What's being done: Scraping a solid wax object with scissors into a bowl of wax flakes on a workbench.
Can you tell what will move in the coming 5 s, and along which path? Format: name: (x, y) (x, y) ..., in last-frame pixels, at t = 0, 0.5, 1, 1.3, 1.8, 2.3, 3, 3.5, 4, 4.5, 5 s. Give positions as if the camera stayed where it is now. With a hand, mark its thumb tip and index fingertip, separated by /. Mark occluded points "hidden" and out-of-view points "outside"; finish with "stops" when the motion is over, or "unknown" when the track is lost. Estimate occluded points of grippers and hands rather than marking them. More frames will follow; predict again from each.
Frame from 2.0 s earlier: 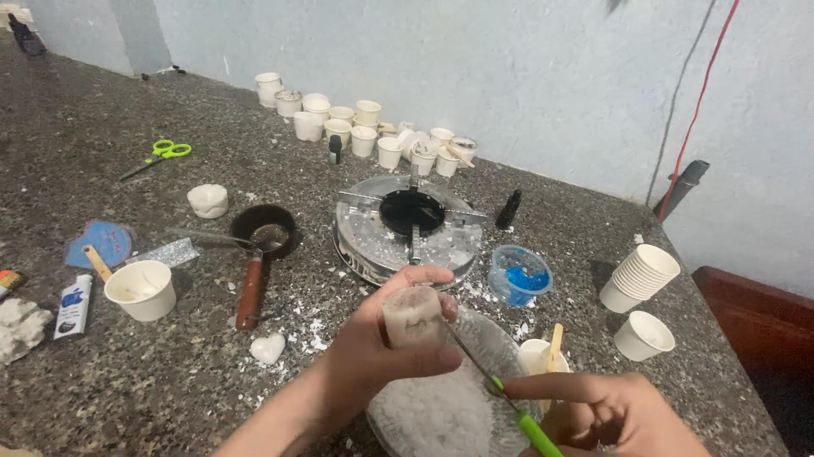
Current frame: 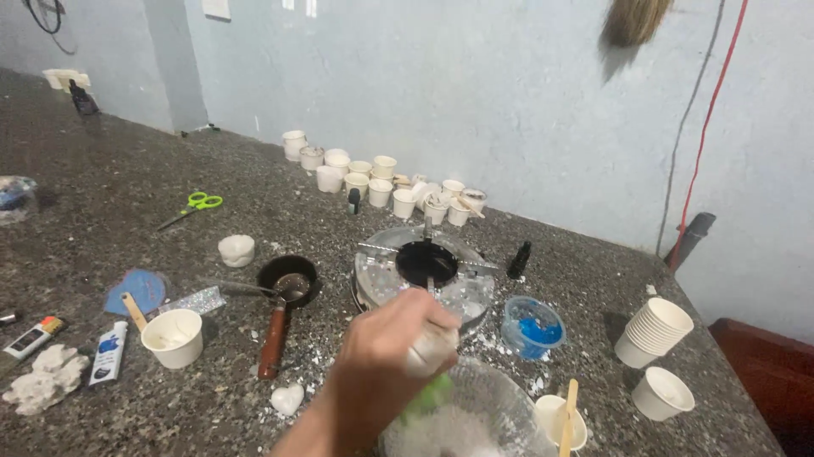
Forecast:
green-handled scissors: hidden (459, 370) (522, 384) (548, 374) (577, 401) (529, 395) (503, 402) (497, 407) (499, 400) (495, 400) (469, 424)
whitish wax block: (431, 348) (371, 308) (446, 352) (465, 372) (472, 418) (460, 429) (453, 430) (457, 432) (453, 429) (452, 428) (448, 436)
left hand: (439, 329)/(442, 334) (420, 306)/(392, 290) (487, 363)/(476, 352) (516, 382)/(480, 374) (470, 441)/(463, 402) (442, 408)/(464, 421) (445, 443)/(463, 423) (445, 451)/(469, 427) (437, 451)/(483, 425) (441, 448)/(468, 422) (529, 326)/(528, 304)

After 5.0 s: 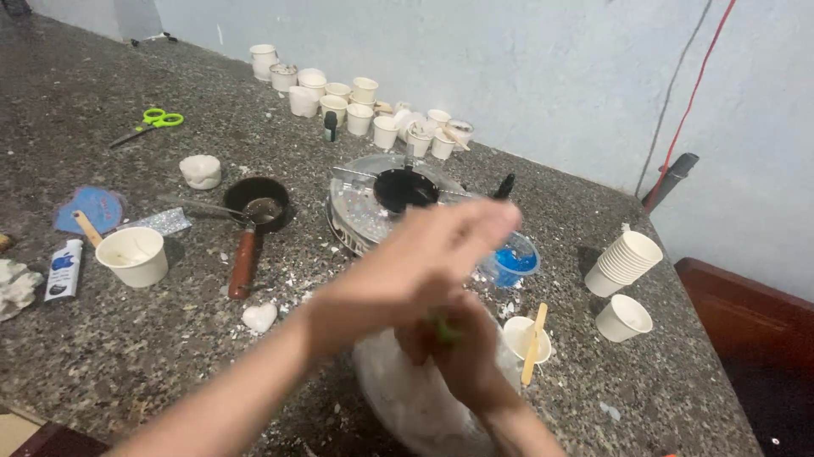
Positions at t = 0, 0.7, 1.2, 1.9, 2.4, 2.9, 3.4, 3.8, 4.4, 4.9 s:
green-handled scissors: (441, 330) (484, 303) (504, 307) (499, 309) (476, 329) (462, 331) (453, 331) (452, 333) (464, 335) (459, 344)
left hand: (507, 222)/(507, 212) (402, 307)/(419, 310) (420, 321)/(420, 321) (419, 317)/(404, 341) (410, 341)/(404, 328) (408, 349)/(388, 352) (408, 352)/(383, 350) (422, 347)/(383, 347) (408, 353)/(392, 345) (403, 349)/(386, 347)
right hand: (447, 311)/(433, 318) (512, 279)/(488, 280) (553, 285)/(511, 275) (538, 293)/(517, 273) (491, 293)/(478, 314) (464, 297)/(469, 318) (450, 296)/(458, 318) (450, 297)/(457, 322) (474, 298)/(479, 315) (467, 307)/(469, 330)

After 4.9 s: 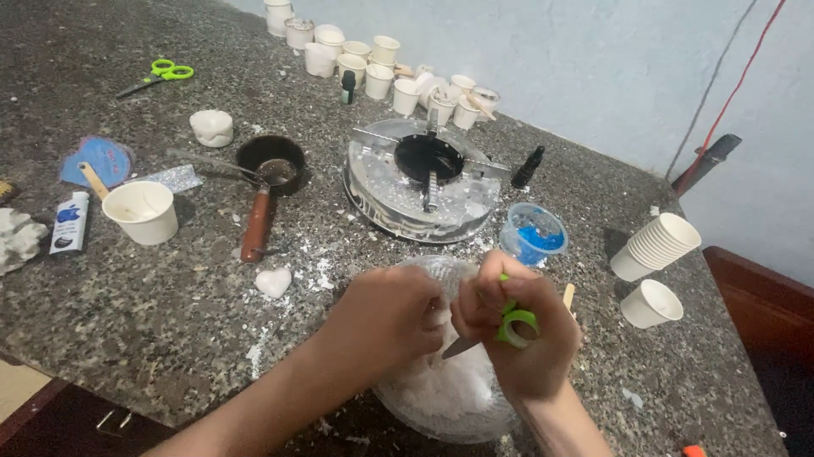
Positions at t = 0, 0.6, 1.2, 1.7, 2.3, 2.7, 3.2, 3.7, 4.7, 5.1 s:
green-handled scissors: (496, 325) (495, 326) (502, 326) (497, 337) (493, 336) (517, 309) (509, 305) (488, 307) (473, 316) (464, 311)
left hand: (425, 327)/(408, 323) (424, 327)/(404, 321) (430, 326)/(414, 326) (424, 330)/(405, 323) (430, 331)/(415, 325) (428, 327)/(419, 326) (428, 325)/(420, 327) (446, 321)/(413, 326) (413, 324)/(403, 331) (405, 325)/(395, 324)
right hand: (508, 286)/(506, 311) (504, 287)/(510, 309) (515, 287)/(519, 310) (506, 297)/(513, 317) (502, 297)/(509, 317) (557, 280)/(545, 298) (536, 269)/(534, 292) (505, 268)/(506, 293) (473, 273)/(487, 301) (466, 244)/(480, 284)

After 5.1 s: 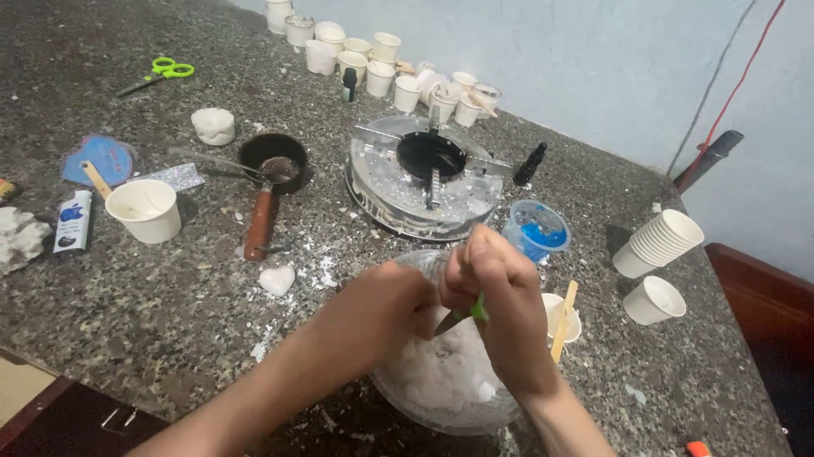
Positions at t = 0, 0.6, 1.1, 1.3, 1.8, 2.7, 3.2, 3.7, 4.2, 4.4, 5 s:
green-handled scissors: (471, 308) (466, 303) (494, 316) (498, 305) (496, 303) (488, 318) (489, 317) (493, 319) (496, 318) (494, 315) (494, 309)
left hand: (410, 322)/(400, 322) (428, 315)/(412, 331) (427, 313)/(407, 331) (423, 311)/(414, 332) (419, 315)/(416, 332) (429, 317)/(417, 332) (415, 316)/(415, 328) (428, 309)/(430, 323) (426, 317)/(419, 335) (424, 318)/(426, 327) (427, 316)/(424, 334)
right hand: (472, 241)/(485, 282) (473, 263)/(453, 311) (538, 260)/(517, 310) (551, 246)/(528, 302) (536, 238)/(523, 296) (520, 258)/(510, 313) (529, 270)/(520, 321) (539, 272)/(518, 321) (550, 271)/(530, 322) (546, 269)/(523, 317) (546, 246)/(536, 302)

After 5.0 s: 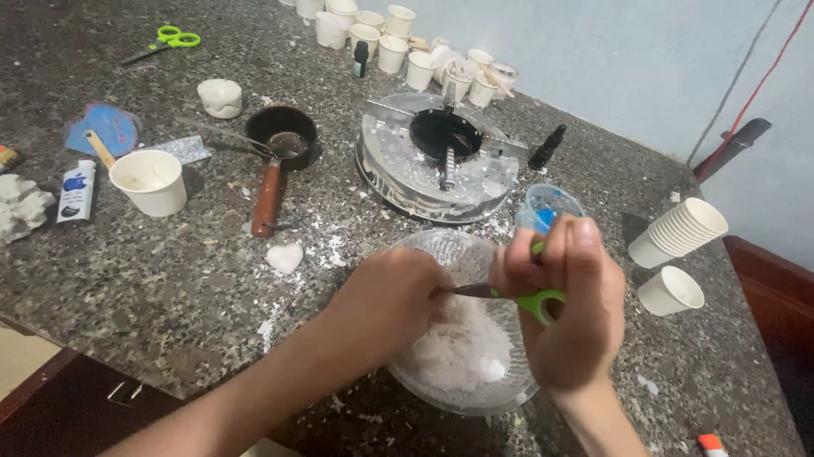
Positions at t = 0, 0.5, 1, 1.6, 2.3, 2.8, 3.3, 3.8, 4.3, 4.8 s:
green-handled scissors: (518, 294) (515, 318) (509, 327) (508, 313) (513, 310) (508, 301) (507, 284) (496, 272) hidden hidden
left hand: (438, 301)/(434, 319) (437, 309)/(415, 320) (430, 304)/(426, 318) (448, 309)/(428, 318) (441, 298)/(425, 315) (429, 291)/(442, 289) (432, 279)/(441, 294) (615, 169)/(612, 139) (568, 224)/(537, 264) (560, 212)/(538, 256)
right hand: (578, 228)/(563, 289) (563, 288)/(544, 336) (559, 283)/(538, 334) (560, 276)/(529, 324) (571, 273)/(538, 318) (555, 248)/(532, 301) (535, 219)/(524, 276) (513, 221)/(500, 241) (499, 249)/(494, 242) (499, 268)/(496, 267)

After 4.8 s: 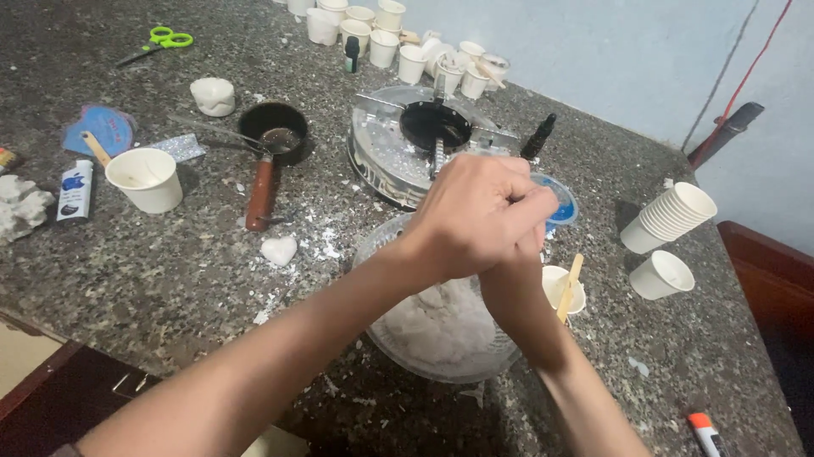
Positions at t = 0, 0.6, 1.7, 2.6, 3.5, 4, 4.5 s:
green-handled scissors: hidden hidden (530, 265) (541, 273) (535, 269) (528, 270) (551, 267)
whitish wax block: (432, 297) (432, 297) (456, 276) (462, 279) (459, 293) (457, 291) (455, 274)
left hand: (545, 202)/(526, 246) (535, 195)/(527, 245) (468, 274)/(435, 277) (463, 268)/(447, 307) (466, 277)/(444, 320) (450, 285)/(431, 310) (427, 266)/(455, 260)
right hand: (495, 260)/(492, 259) (489, 261)/(482, 267) (572, 193)/(560, 246) (604, 208)/(586, 263) (585, 197)/(580, 243) (565, 198)/(566, 241) (594, 197)/(590, 241)

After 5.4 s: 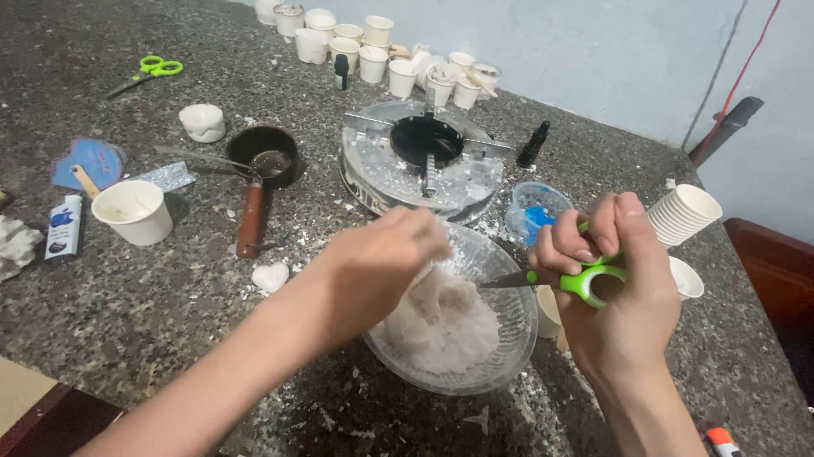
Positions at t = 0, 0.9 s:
green-handled scissors: (557, 277) (537, 292)
whitish wax block: (432, 292) (441, 306)
left hand: (400, 255)/(442, 247) (423, 296)/(450, 316)
right hand: (621, 200)/(610, 255) (590, 217)/(579, 271)

